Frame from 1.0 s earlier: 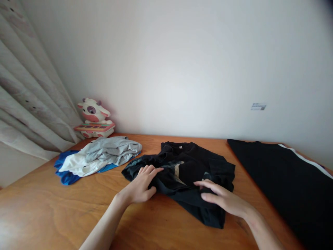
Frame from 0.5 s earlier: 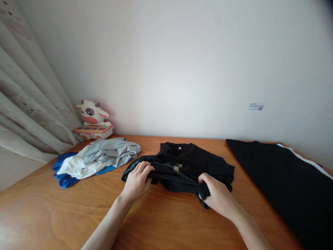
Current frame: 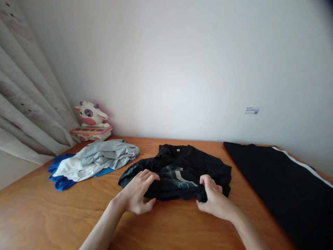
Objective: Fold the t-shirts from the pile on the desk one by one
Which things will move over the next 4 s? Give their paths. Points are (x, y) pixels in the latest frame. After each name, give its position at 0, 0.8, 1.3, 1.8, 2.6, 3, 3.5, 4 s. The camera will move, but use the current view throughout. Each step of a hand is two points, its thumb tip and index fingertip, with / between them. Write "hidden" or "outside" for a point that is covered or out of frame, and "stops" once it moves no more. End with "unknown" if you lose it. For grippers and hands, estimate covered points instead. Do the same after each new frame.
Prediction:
black t-shirt with teal marbled band: (178, 175) (180, 192) (176, 195) (185, 188) (186, 191) (188, 196) (185, 202) (185, 203)
left hand: (152, 198)/(159, 183) (154, 182)/(151, 172) (156, 184)/(152, 168) (141, 162)/(139, 167) (118, 163)/(114, 155) (147, 178)/(152, 170) (158, 183)/(156, 171) (119, 167)/(112, 164)
right hand: (204, 200)/(200, 186) (215, 182)/(226, 173) (219, 173)/(216, 172) unknown

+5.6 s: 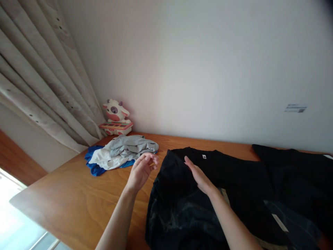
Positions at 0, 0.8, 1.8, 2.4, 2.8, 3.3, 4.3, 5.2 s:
left hand: (153, 159)/(157, 162) (153, 185)/(161, 180) (172, 155)/(176, 153) (171, 173)/(172, 164) (177, 160)/(177, 156) (183, 158)/(178, 152) (193, 177)/(192, 165) (186, 165)/(188, 162)
right hand: (183, 161)/(178, 165) (189, 166)/(189, 165) (189, 175)/(192, 170) (193, 172)/(197, 173) (200, 165)/(197, 165) (198, 166)/(197, 166) (195, 174)/(199, 164) (199, 170)/(198, 165)

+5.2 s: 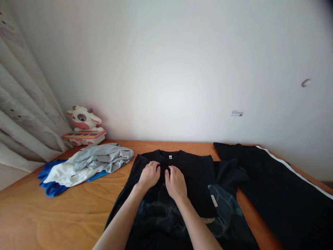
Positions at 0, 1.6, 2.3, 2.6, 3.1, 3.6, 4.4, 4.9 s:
black t-shirt with teal marbled band: (176, 203) hidden (178, 200) stops
left hand: (158, 169)/(160, 166) (161, 173)/(162, 167) (169, 174)/(171, 168) (188, 181)/(197, 173) (186, 175)/(191, 170) (187, 169)/(185, 159) (208, 198)/(208, 183) (201, 190)/(205, 189)

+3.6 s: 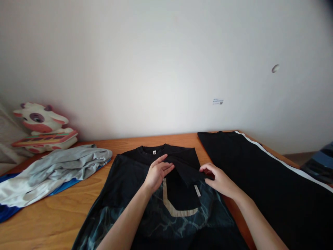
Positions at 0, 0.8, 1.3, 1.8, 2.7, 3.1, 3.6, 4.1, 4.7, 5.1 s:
left hand: (169, 164)/(168, 154) (190, 191)/(190, 175) (183, 184)/(187, 182) (187, 190)/(187, 176) (172, 172)/(171, 165) (169, 171)/(168, 164) (157, 165)/(161, 157) (140, 165)/(132, 158) (136, 164)/(130, 160) (155, 164)/(155, 164)
right hand: (205, 179)/(199, 174) (205, 179)/(201, 178) (202, 178)/(202, 181) (197, 178)/(199, 176) (180, 157)/(185, 151) (179, 155)/(180, 154) (173, 170)/(174, 162) (172, 172)/(174, 163) (169, 177)/(173, 163) (173, 172)/(174, 170)

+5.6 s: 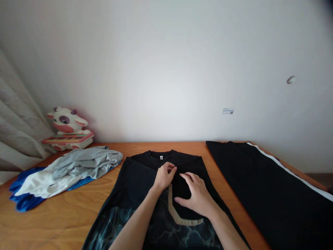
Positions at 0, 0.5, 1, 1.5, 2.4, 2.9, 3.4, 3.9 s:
left hand: (176, 167)/(175, 168) (170, 163)/(169, 163) (172, 171)/(172, 167) (192, 195)/(188, 190) (162, 157)/(167, 169) (145, 154)/(147, 154) (127, 163)/(133, 161) (125, 160)/(131, 160)
right hand: (179, 196)/(180, 176) (185, 182)/(183, 173) (197, 179)/(199, 172) (188, 166)/(192, 160) (173, 159)/(173, 156) (153, 175)/(155, 178) (124, 212)/(122, 206) (126, 204)/(125, 208)

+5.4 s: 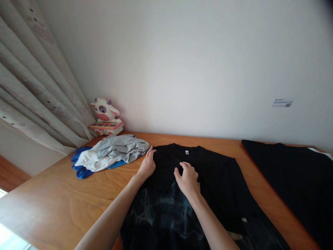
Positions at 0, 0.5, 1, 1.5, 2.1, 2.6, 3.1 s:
black t-shirt with teal marbled band: (193, 198) (193, 199) (194, 198) (193, 200) (190, 206) (198, 206) (203, 217)
left hand: (151, 159)/(156, 150) (163, 161)/(161, 153) (181, 174)/(176, 160) (177, 171)/(177, 166) (137, 221)/(131, 229) (143, 241)/(143, 219) (144, 198)/(143, 200)
right hand: (177, 168)/(178, 163) (177, 170)/(177, 164) (188, 165)/(194, 158) (188, 161)/(194, 157) outside/(243, 241) unknown

